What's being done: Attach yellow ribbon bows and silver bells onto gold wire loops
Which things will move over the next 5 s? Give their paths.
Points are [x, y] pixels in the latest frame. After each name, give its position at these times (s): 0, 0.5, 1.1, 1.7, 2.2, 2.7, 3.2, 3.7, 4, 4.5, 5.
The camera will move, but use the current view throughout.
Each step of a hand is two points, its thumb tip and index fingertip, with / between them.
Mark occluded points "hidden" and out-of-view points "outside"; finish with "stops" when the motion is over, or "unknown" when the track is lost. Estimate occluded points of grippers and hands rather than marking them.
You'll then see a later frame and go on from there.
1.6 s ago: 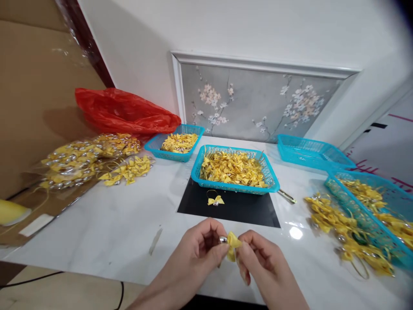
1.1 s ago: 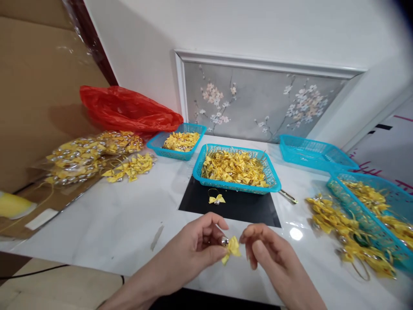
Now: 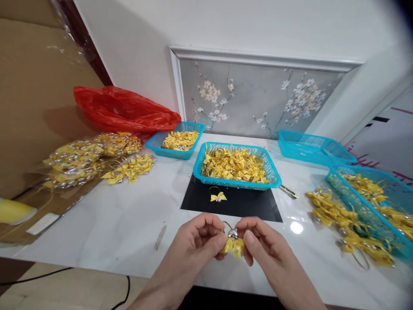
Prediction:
yellow ribbon bow with silver bell and gold loop: [234, 243] [228, 241] [228, 241] [227, 247] [226, 244] [222, 249] [234, 251] [229, 253] [218, 242] [206, 245] [215, 253]
left hand: [231, 231]/[226, 232] [226, 229]/[222, 234] [237, 249]/[230, 227] [223, 237]/[219, 243] [225, 243]/[219, 258] [222, 243]/[221, 256] [232, 247]/[228, 273] [231, 241]/[224, 243] [216, 232]/[210, 229] [221, 254]/[209, 227] [225, 281]/[220, 236]
right hand: [243, 229]/[236, 234] [236, 259]/[231, 257] [237, 240]/[239, 257] [236, 235]/[235, 253] [232, 226]/[228, 240] [227, 235]/[224, 251] [240, 230]/[233, 240] [226, 232]/[224, 244] [227, 233]/[224, 236] [214, 242]/[215, 249] [221, 233]/[225, 247]

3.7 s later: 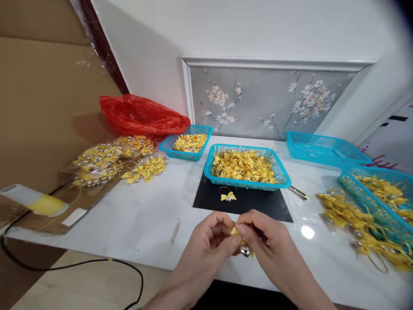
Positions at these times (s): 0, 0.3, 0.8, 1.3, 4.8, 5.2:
yellow ribbon bow with silver bell and gold loop: [243, 243] [231, 233] [221, 236] [229, 244] hidden hidden
yellow ribbon bow with silver bell and gold loop: hidden hidden hidden hidden [261, 173] [259, 181]
left hand: [244, 231]/[237, 234] [229, 224]/[223, 221] [235, 243]/[222, 221] [239, 267]/[232, 228] [164, 205]/[168, 197] [222, 204]/[224, 195]
right hand: [239, 224]/[237, 235] [240, 225]/[236, 229] [228, 232]/[229, 239] [234, 225]/[238, 239] [259, 163]/[261, 160] [262, 165]/[262, 181]

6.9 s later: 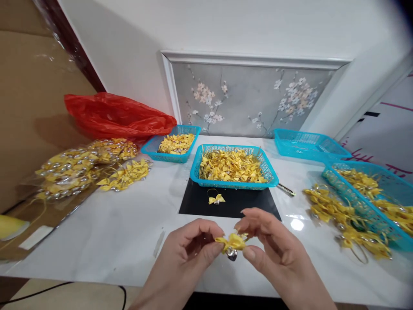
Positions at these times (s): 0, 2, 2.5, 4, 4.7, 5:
yellow ribbon bow with silver bell and gold loop: [232, 245] [241, 259] [244, 252] [229, 235] [234, 250] [235, 250]
left hand: [225, 241]/[225, 244] [220, 273]/[245, 277] [221, 255]/[242, 256] [229, 249]/[224, 233] [229, 255]/[237, 249] [227, 257]/[235, 264]
right hand: [244, 247]/[246, 215] [256, 233]/[252, 249] [255, 229]/[254, 245] [247, 228]/[242, 241] [245, 239]/[241, 250] [247, 233]/[245, 246]

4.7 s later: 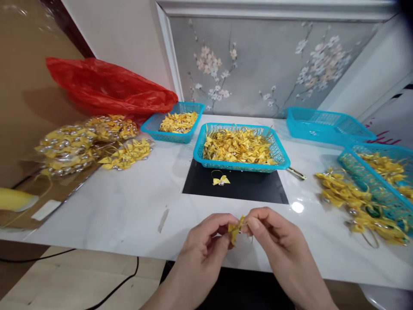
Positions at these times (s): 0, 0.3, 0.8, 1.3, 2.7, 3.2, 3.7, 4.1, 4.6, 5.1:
yellow ribbon bow with silver bell and gold loop: [236, 230] [237, 230] [237, 231] [231, 229] [233, 228] [233, 228] [231, 227] [232, 232] [230, 231] [227, 227]
left hand: [230, 234]/[240, 229] [228, 236]/[237, 243] [229, 234]/[237, 243] [230, 228]/[234, 231] [225, 230]/[231, 236] [222, 231]/[234, 234] [219, 231]/[234, 234] [221, 235]/[234, 243] [222, 231]/[236, 232] [221, 229]/[232, 227]
right hand: [248, 220]/[244, 230] [251, 214]/[248, 227] [249, 213]/[247, 227] [243, 236]/[239, 250] [246, 247]/[237, 257] [234, 239]/[234, 254] [237, 241]/[232, 247] [241, 237]/[240, 249] [240, 234]/[236, 250] [245, 233]/[239, 228]

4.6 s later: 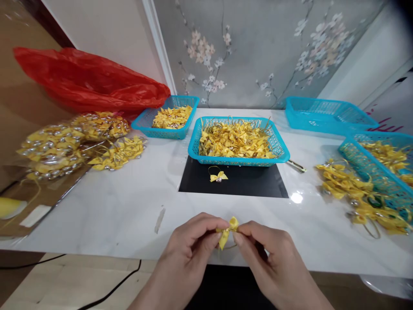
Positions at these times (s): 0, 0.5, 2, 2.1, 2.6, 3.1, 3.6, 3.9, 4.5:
yellow ribbon bow with silver bell and gold loop: [228, 231] [225, 227] [222, 220] [222, 221] [221, 224] [221, 224] [220, 227] [219, 225] [216, 226]
left hand: [219, 232]/[234, 232] [218, 230]/[230, 227] [215, 231]/[224, 234] [217, 229]/[223, 237] [210, 234]/[223, 238] [220, 230]/[226, 237] [219, 232]/[221, 243] [220, 232]/[218, 235] [218, 229]/[216, 237]
right hand: [238, 234]/[235, 251] [244, 233]/[237, 228] [228, 238]/[230, 249] [226, 240]/[230, 249] [231, 239]/[226, 248] [224, 245]/[214, 245] [231, 235]/[224, 239] [242, 231]/[222, 232] [233, 231]/[219, 239]

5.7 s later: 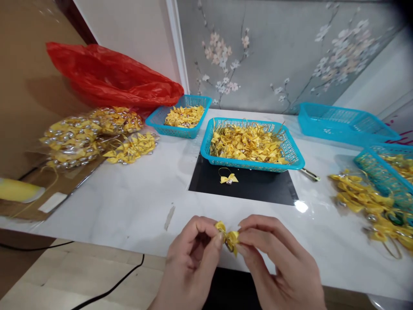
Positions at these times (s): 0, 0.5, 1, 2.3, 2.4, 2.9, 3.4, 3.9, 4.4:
left hand: [221, 234]/[221, 244] [221, 241]/[226, 249] [221, 244]/[228, 247] [221, 238]/[226, 241] [223, 240]/[227, 240] [222, 236]/[224, 239] [219, 237]/[218, 228] stops
right hand: [245, 240]/[236, 243] [238, 241]/[227, 239] [239, 239]/[228, 239] [239, 237]/[224, 236] [239, 236]/[225, 233] [236, 235]/[222, 234] [240, 236]/[226, 241] [237, 231]/[225, 245] [234, 231]/[234, 248]

